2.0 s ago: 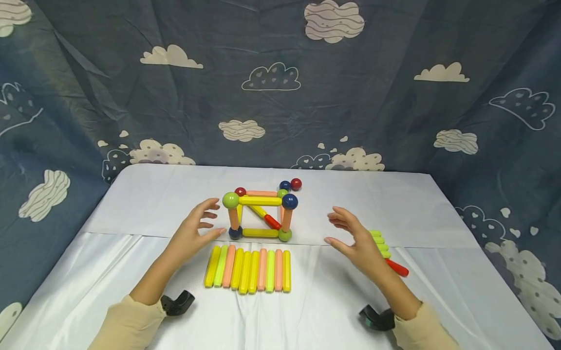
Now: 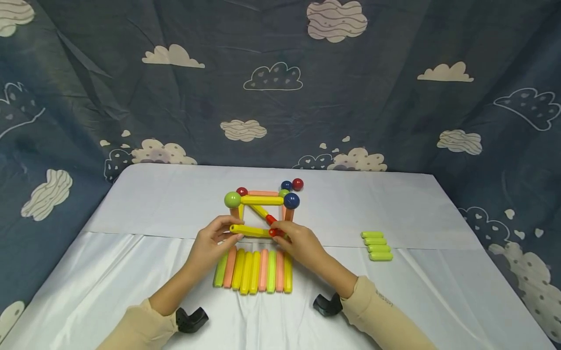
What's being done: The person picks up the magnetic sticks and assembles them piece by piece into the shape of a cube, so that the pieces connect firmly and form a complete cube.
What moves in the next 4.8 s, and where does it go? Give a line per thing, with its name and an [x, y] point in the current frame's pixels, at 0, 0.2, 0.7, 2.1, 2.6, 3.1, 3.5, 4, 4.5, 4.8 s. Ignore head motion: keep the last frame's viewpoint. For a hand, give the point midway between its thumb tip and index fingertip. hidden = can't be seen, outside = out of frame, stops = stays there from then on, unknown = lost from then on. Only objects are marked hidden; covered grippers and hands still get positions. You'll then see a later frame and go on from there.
long yellow stick: [250, 231] [253, 231] [261, 235] [255, 217] [255, 216] [256, 216] [251, 209] [248, 197] [250, 202] [242, 191]
short red stick: [275, 233] [276, 235] [277, 235] [274, 226] [275, 224] [276, 229] [269, 225] [260, 221] [261, 225] hidden
left hand: [249, 229] [255, 230] [264, 236] [254, 205] [252, 205] [249, 201] [243, 187] [246, 171] [274, 189] [287, 202]
right hand: [280, 233] [281, 236] [280, 236] [271, 223] [275, 223] [299, 206] [294, 207] [283, 208] [303, 205] [303, 210]

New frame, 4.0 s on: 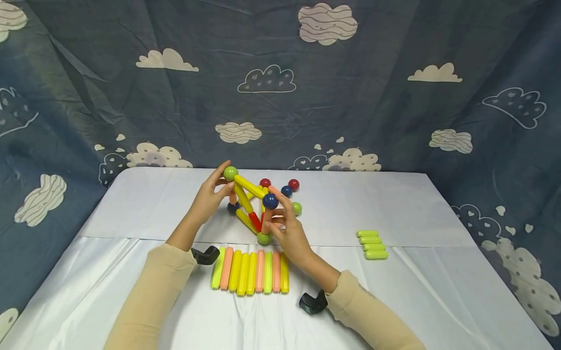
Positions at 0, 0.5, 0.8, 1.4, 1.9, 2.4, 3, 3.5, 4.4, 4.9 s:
magnetic stick cube frame: [258, 206] [261, 206] [261, 206] [270, 202] [273, 203] [265, 204] stops
long yellow stick: [284, 272] [284, 272] [284, 272] [284, 272] [284, 272] [284, 272] [284, 272] [293, 272] [267, 198] [270, 199]
left hand: [241, 173] [269, 189] [282, 203] [270, 194] [270, 195] [256, 198] [255, 197] [255, 198] [255, 198] [267, 199]
right hand: [278, 208] [298, 205] [299, 210] [303, 218] [304, 223] [297, 226] [292, 247] [294, 258] [271, 200] [280, 197]

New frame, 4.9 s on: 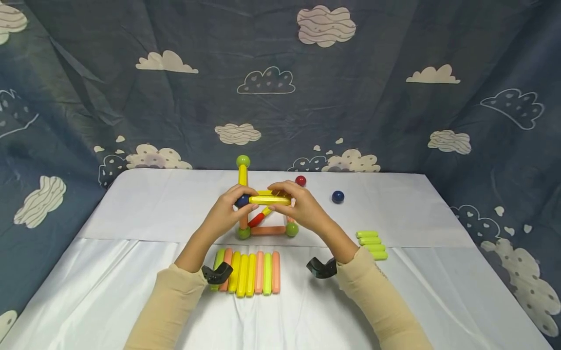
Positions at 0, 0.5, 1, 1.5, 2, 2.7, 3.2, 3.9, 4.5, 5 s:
blue magnetic ball: [337, 196] [337, 196] [332, 191] [298, 197] stops
long pink stick: [276, 272] [276, 272] [276, 272] [276, 272] [276, 272] [275, 271] [290, 237] [293, 216] stops
left hand: [267, 200] [264, 199] [264, 200] [265, 200] [264, 199] [265, 199] [264, 199] [264, 199] [257, 198] [233, 245]
right hand: [280, 198] [333, 187] [336, 190] [305, 196] [313, 210] [281, 260] [296, 227] [301, 210] [303, 202] [355, 237]

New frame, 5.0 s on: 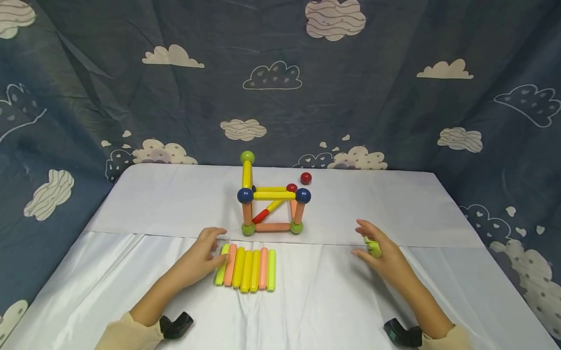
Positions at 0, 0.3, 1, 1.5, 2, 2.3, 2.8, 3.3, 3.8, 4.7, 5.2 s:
magnetic stick cube frame: [271, 203] [271, 203] [271, 203] [271, 203] [271, 203] [271, 203] [271, 203] [271, 203] [271, 203] [268, 191] [265, 189]
long yellow stick: [274, 195] [274, 195] [274, 195] [274, 195] [274, 195] [274, 195] [274, 195] [275, 195] [275, 195] [261, 185] [256, 182]
blue magnetic ball: [303, 195] [303, 195] [303, 195] [303, 195] [303, 195] [303, 195] [303, 195] [303, 195] [303, 195] [285, 197] [276, 196]
long pink stick: [299, 213] [299, 213] [299, 213] [299, 213] [299, 213] [299, 213] [299, 213] [300, 208] [300, 210] [283, 213] [275, 214]
long green stick: [222, 265] [221, 266] [224, 245] [244, 230] [264, 220] [267, 218] [267, 211] [268, 210] [267, 209] [255, 196] [251, 194]
short green stick: [376, 254] [380, 255] [348, 247] [291, 227] [284, 223] [286, 223] [286, 219] [285, 220] [287, 221] [271, 215] [265, 214]
left hand: [238, 241] [237, 255] [234, 234] [250, 226] [267, 219] [271, 217] [256, 198] [259, 196] [261, 198] [252, 180] [241, 174]
right hand: [361, 236] [380, 253] [349, 245] [294, 228] [289, 222] [286, 223] [284, 218] [284, 215] [308, 203] [289, 210] [292, 211]

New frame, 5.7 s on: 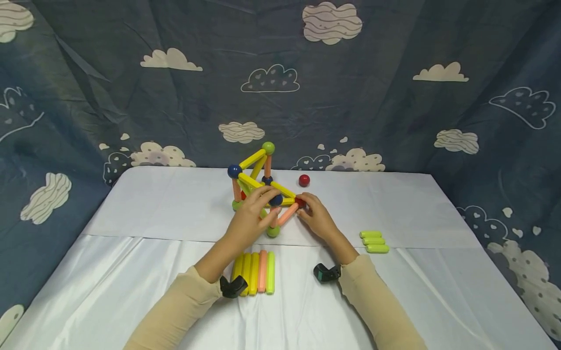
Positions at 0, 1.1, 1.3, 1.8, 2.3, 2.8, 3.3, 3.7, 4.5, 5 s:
short red stick: [244, 195] [250, 180] stops
long yellow stick: [252, 183] [238, 172] stops
blue magnetic ball: [276, 199] [235, 192] stops
long pink stick: [273, 219] [237, 210] [238, 210] [238, 210] stops
long green stick: [245, 190] [241, 202] [241, 201] hidden hidden hidden hidden hidden hidden hidden
long green stick: [271, 273] [271, 273] [271, 273] [274, 277] [269, 232] [264, 192] stops
left hand: [287, 199] [248, 190] [248, 190] [247, 190] [248, 191] [248, 191] [260, 192] stops
right hand: [304, 203] [292, 224] [286, 237] [283, 269] [283, 235] [278, 195] [276, 194] [291, 193] [308, 180] [313, 173]

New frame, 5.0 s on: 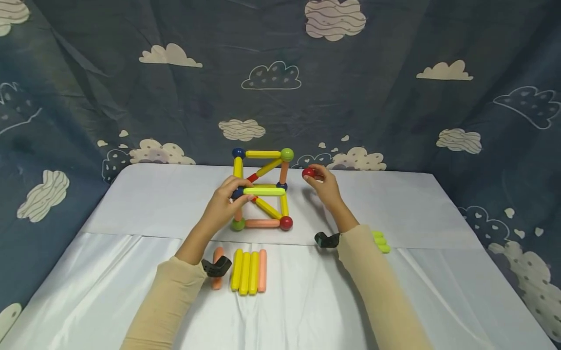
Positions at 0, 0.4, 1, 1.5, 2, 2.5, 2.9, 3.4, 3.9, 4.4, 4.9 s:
red magnetic ball: [309, 174] [297, 189] [293, 191] stops
long pink stick: [262, 270] [262, 270] [262, 270] [262, 270] [262, 269] [272, 257] [293, 215] [288, 210] stops
left hand: [262, 192] [261, 192] [261, 192] [261, 192] [261, 192] [261, 192] [261, 192] [259, 191] [238, 193] [232, 255] [231, 253]
right hand: [314, 172] [304, 187] [304, 207] [274, 256] [268, 267] [278, 243] [298, 208] [295, 204] [320, 210] [372, 245] [384, 251]

